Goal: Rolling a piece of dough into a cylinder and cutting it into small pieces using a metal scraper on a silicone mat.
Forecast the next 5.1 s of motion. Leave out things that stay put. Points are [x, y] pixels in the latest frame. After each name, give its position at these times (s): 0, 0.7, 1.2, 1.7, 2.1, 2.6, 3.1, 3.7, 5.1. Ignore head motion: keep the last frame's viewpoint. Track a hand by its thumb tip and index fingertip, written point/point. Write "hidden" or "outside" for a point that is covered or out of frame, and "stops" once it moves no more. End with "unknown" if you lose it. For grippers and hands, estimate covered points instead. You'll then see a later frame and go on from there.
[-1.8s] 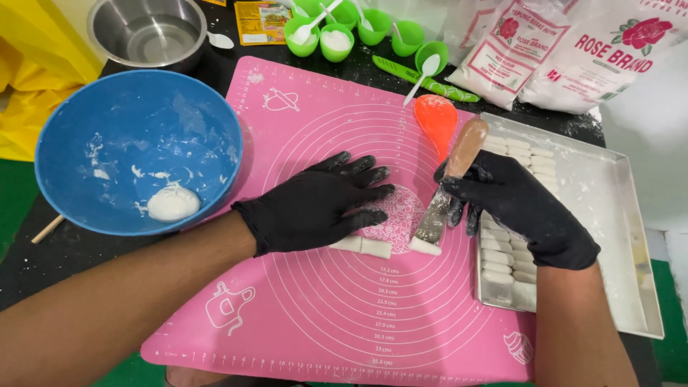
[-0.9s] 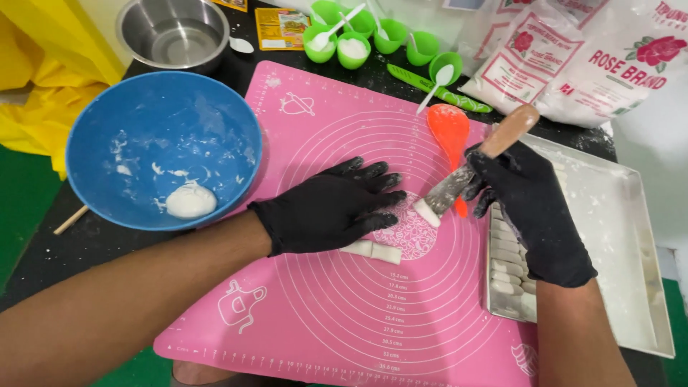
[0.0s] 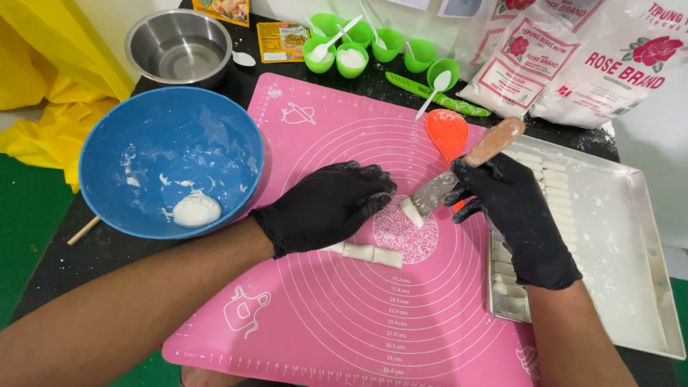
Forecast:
metal scraper with wooden handle: [464, 167] [433, 184] [427, 180] [472, 164] [474, 172] [416, 203] [418, 203] [422, 200] [490, 178]
small white dough piece: [412, 212] [389, 237] [386, 236] [391, 193] [392, 162] [389, 166] [393, 166] [396, 168] [395, 174]
left hand: [384, 205]/[393, 188] [383, 208]/[398, 190] [381, 209]/[395, 192] [377, 157]/[388, 152] [369, 155]/[382, 147] [371, 162]/[387, 156] [371, 163]/[391, 157] [378, 162]/[392, 156] [383, 174]/[396, 161]
right hand: [454, 168]/[456, 163] [431, 191]/[429, 184] [431, 191]/[429, 181] [456, 173]/[463, 150] [444, 174]/[467, 149] [423, 201]/[432, 185] [416, 215]/[437, 182] [410, 224]/[434, 177] [459, 175]/[483, 161]

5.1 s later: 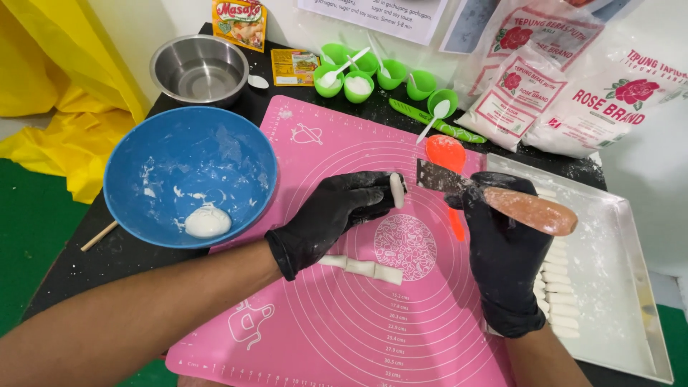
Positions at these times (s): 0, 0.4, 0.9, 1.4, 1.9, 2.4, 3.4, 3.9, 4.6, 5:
metal scraper with wooden handle: [489, 196] [515, 177] [473, 184] [468, 186] [468, 169] stops
small white dough piece: [398, 190] [396, 194] [394, 193] [392, 190] [396, 197] [396, 200] [422, 184] [401, 199] [412, 207] [413, 213]
left hand: [387, 190]/[398, 178] [393, 199]/[400, 202] [389, 187]/[397, 171] [388, 188]/[395, 178] [399, 200]/[396, 184] [398, 204]/[394, 188] [387, 181]/[400, 164] [399, 205]/[400, 184] [399, 197]/[409, 178] [412, 212]/[427, 188]
right hand: [458, 194]/[480, 182] [500, 174]/[509, 176] [455, 201]/[474, 169] [447, 208]/[467, 185] [411, 213]/[425, 187] [388, 223]/[405, 205] [425, 192]/[428, 177] [399, 214]/[411, 186] [409, 218]/[419, 191] [407, 223]/[414, 199]

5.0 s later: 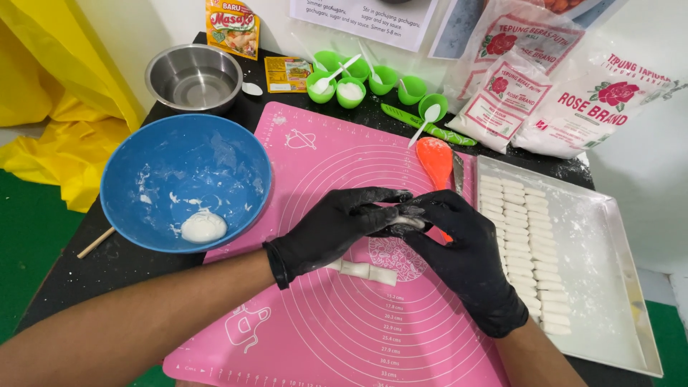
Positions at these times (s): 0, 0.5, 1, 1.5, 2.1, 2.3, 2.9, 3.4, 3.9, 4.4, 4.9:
small white dough piece: [409, 221] [402, 207] [396, 212] [398, 210] [393, 207] [393, 204] [393, 204] [380, 196] [384, 196] [397, 213] [398, 216]
left hand: [407, 221]/[422, 197] [395, 208]/[403, 187] [402, 220]/[410, 185] [405, 218]/[410, 179] [397, 206]/[402, 185] [395, 199]/[402, 183] [391, 202]/[394, 187] [389, 207]/[393, 190] [388, 193]/[393, 182] [393, 203]/[398, 176] [392, 206]/[401, 179]
right hand: [403, 231]/[409, 207] [410, 215]/[421, 196] [393, 232]/[406, 189] [391, 237]/[409, 185] [401, 228]/[412, 194] [404, 224]/[416, 195] [407, 219]/[415, 201] [411, 222]/[409, 202] [406, 220]/[415, 197] [408, 223]/[417, 201] [403, 230]/[414, 202]

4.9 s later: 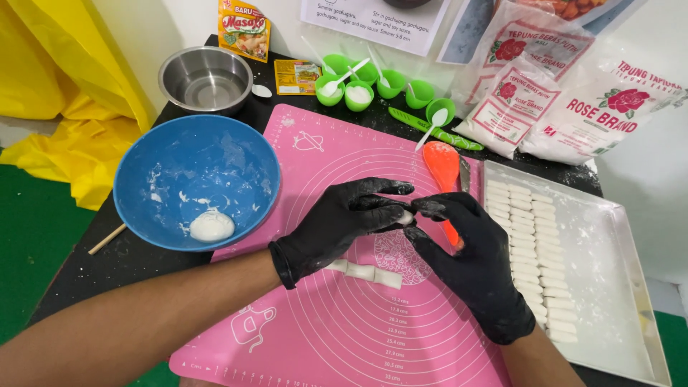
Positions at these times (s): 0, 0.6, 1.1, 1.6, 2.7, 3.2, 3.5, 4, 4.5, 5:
small white dough piece: [404, 217] [410, 220] [412, 222] [417, 226] [409, 219] [404, 215] [402, 214] [409, 220] [410, 220] [416, 225]
left hand: [399, 207]/[407, 181] [403, 217]/[419, 187] [407, 222]/[422, 187] [403, 231]/[422, 188] [398, 209]/[410, 187] [399, 204]/[411, 187] [401, 212]/[410, 186] [404, 220]/[418, 185] [407, 219]/[417, 189] [412, 230]/[425, 199]
right hand: [408, 231]/[420, 204] [414, 231]/[425, 206] [415, 232]/[423, 209] [433, 223]/[431, 209] [414, 232]/[421, 208] [415, 231]/[414, 212] [410, 230]/[402, 205] [411, 232]/[412, 207] [412, 228]/[417, 204] [411, 234]/[417, 210]

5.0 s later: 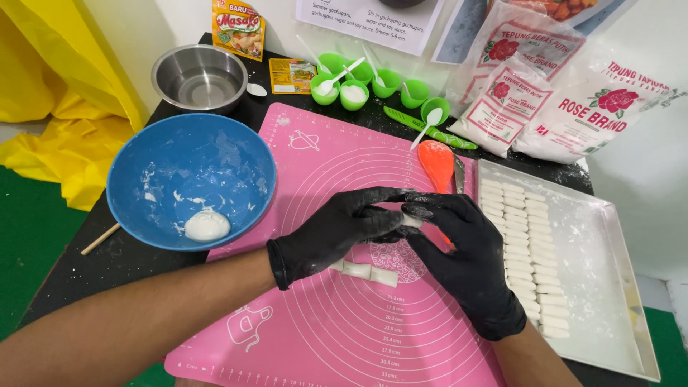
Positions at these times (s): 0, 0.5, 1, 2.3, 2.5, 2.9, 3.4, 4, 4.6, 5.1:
small white dough piece: [411, 220] [407, 222] [408, 215] [421, 215] [432, 196] [432, 200] hidden hidden [421, 203] [415, 200]
left hand: [407, 224]/[419, 194] [407, 219]/[416, 190] [399, 209]/[407, 189] [421, 145]/[474, 156] [438, 105]/[502, 116] [432, 101]/[510, 126] [406, 124]/[478, 127] [413, 118]/[483, 126] [400, 121]/[472, 125] [381, 119]/[451, 118]
right hand: [405, 229]/[412, 206] [401, 232]/[409, 206] [408, 225]/[409, 202] [419, 231]/[434, 206] [431, 246]/[450, 193] [399, 273]/[429, 180] [378, 310]/[399, 209] [387, 290]/[407, 206] [389, 274]/[425, 184] [385, 271]/[420, 184]

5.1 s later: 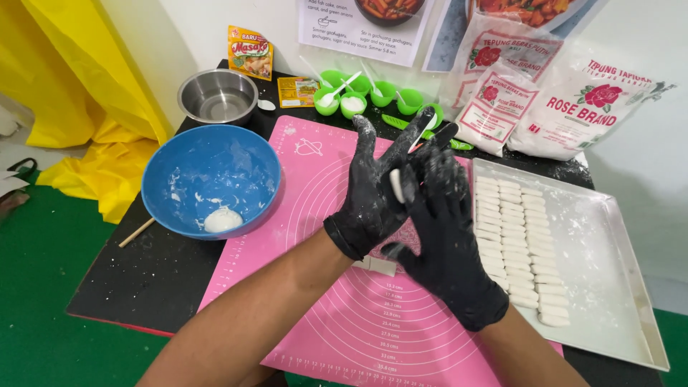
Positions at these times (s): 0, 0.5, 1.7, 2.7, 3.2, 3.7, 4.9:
small white dough piece: [398, 186] [405, 194] [395, 186] hidden hidden [405, 182] [409, 197]
left hand: [365, 118]/[427, 115] [403, 125]/[446, 140] [373, 112]/[443, 108] [376, 117]/[440, 117] [365, 117]/[433, 113] [370, 120]/[435, 116] [392, 121]/[451, 129]
right hand: [373, 249]/[399, 170] [403, 223]/[427, 170] [371, 259]/[384, 182] [364, 271]/[387, 195] [375, 249]/[386, 187] [386, 231]/[403, 170] [404, 218]/[417, 179]

